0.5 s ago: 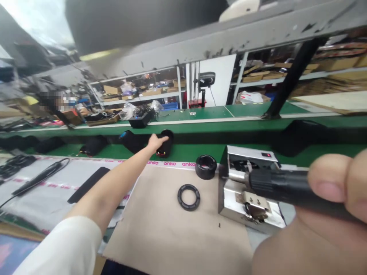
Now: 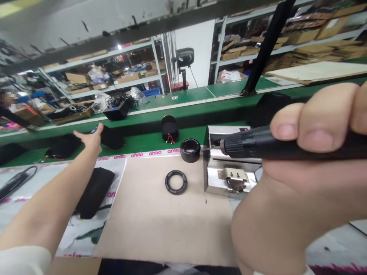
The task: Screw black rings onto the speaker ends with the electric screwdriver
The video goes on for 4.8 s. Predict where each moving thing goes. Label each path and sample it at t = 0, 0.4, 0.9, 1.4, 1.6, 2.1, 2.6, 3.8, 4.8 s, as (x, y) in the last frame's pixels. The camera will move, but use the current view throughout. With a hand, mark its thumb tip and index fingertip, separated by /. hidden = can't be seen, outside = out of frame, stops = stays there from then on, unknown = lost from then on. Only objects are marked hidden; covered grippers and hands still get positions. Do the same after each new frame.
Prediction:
black electric screwdriver: hidden hidden (166, 158) (187, 188) (187, 187) (184, 204) (164, 198) (155, 200) (176, 206)
black cylindrical speaker with blue end: (108, 136) (118, 160) (138, 206) (137, 207) (141, 210) (137, 216) (138, 219) (145, 213) (140, 215)
black plastic ring: (190, 146) (190, 146) (190, 146) (183, 160) (182, 167) (179, 189) (165, 196) (157, 203) (163, 201)

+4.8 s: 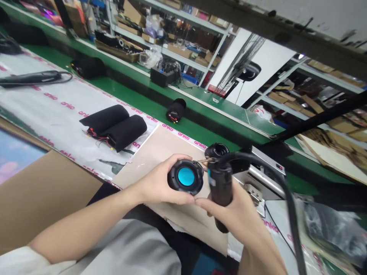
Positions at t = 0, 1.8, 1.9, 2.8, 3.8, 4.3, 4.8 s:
black electric screwdriver: (221, 189) hidden outside outside hidden hidden hidden
black cylindrical speaker with blue end: (185, 178) (223, 199) stops
black plastic ring: (186, 177) (225, 199) stops
left hand: (195, 206)/(192, 161) (232, 222)/(229, 182) (234, 225)/(231, 184) (232, 225)/(231, 185) (232, 224)/(227, 181) stops

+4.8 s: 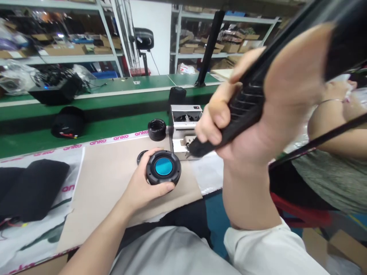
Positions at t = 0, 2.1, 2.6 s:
black cylindrical speaker with blue end: (163, 168) (172, 168) (173, 168)

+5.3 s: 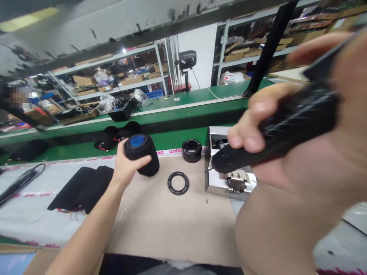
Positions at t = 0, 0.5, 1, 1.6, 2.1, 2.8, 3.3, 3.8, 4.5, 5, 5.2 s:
black electric screwdriver: (298, 118) (186, 172) (180, 177) (169, 185) (158, 190) (167, 209) (155, 197) (164, 200) (175, 204) (168, 202) (172, 205)
black cylindrical speaker with blue end: (142, 154) (142, 193) (140, 196) (142, 202) (147, 209) (146, 211) (147, 215) (152, 212) (150, 213) (146, 214) (144, 212)
black plastic ring: (178, 183) (178, 183) (168, 187) (148, 195) (141, 207) (145, 209) (142, 215) (145, 213) (149, 210) (145, 211) (145, 210)
left hand: (150, 156)/(131, 139) (148, 208)/(134, 175) (146, 214)/(135, 177) (149, 230)/(146, 178) (152, 237)/(152, 184) (159, 241)/(137, 176) (157, 249)/(139, 174) (160, 248)/(152, 182) (160, 250)/(150, 187) (153, 270)/(147, 179) (151, 261)/(150, 185)

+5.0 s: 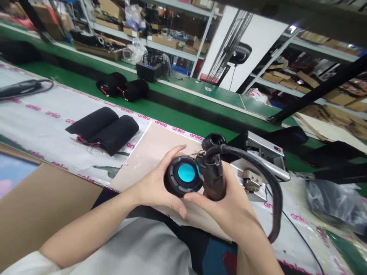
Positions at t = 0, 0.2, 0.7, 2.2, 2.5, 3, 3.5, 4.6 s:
black electric screwdriver: (212, 176) (214, 180) (218, 179) (211, 171) (213, 174) (273, 189) outside hidden
black cylindrical speaker with blue end: (183, 176) (184, 175) (184, 177) (184, 178) (184, 177) (181, 183) (204, 177) (219, 183)
black plastic ring: (185, 174) (186, 173) (185, 174) (185, 176) (185, 175) (182, 182) (204, 174) (221, 182)
left hand: (189, 219)/(186, 148) (193, 212)/(190, 155) (195, 209)/(186, 151) (192, 212)/(188, 153) (188, 191)/(189, 157) (191, 211)/(190, 164) (210, 192)/(208, 159) (227, 203)/(226, 167)
right hand: (185, 189)/(199, 162) (185, 189)/(201, 160) (191, 191)/(201, 158) (193, 190)/(198, 163) (191, 192)/(200, 158) (238, 182)/(241, 166) outside unknown

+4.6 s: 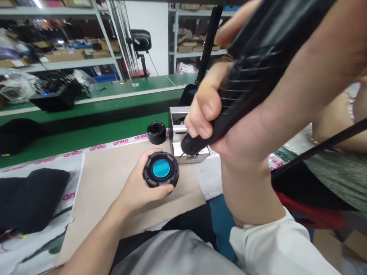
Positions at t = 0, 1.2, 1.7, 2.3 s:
black electric screwdriver: hidden (245, 91) (206, 114) (168, 71)

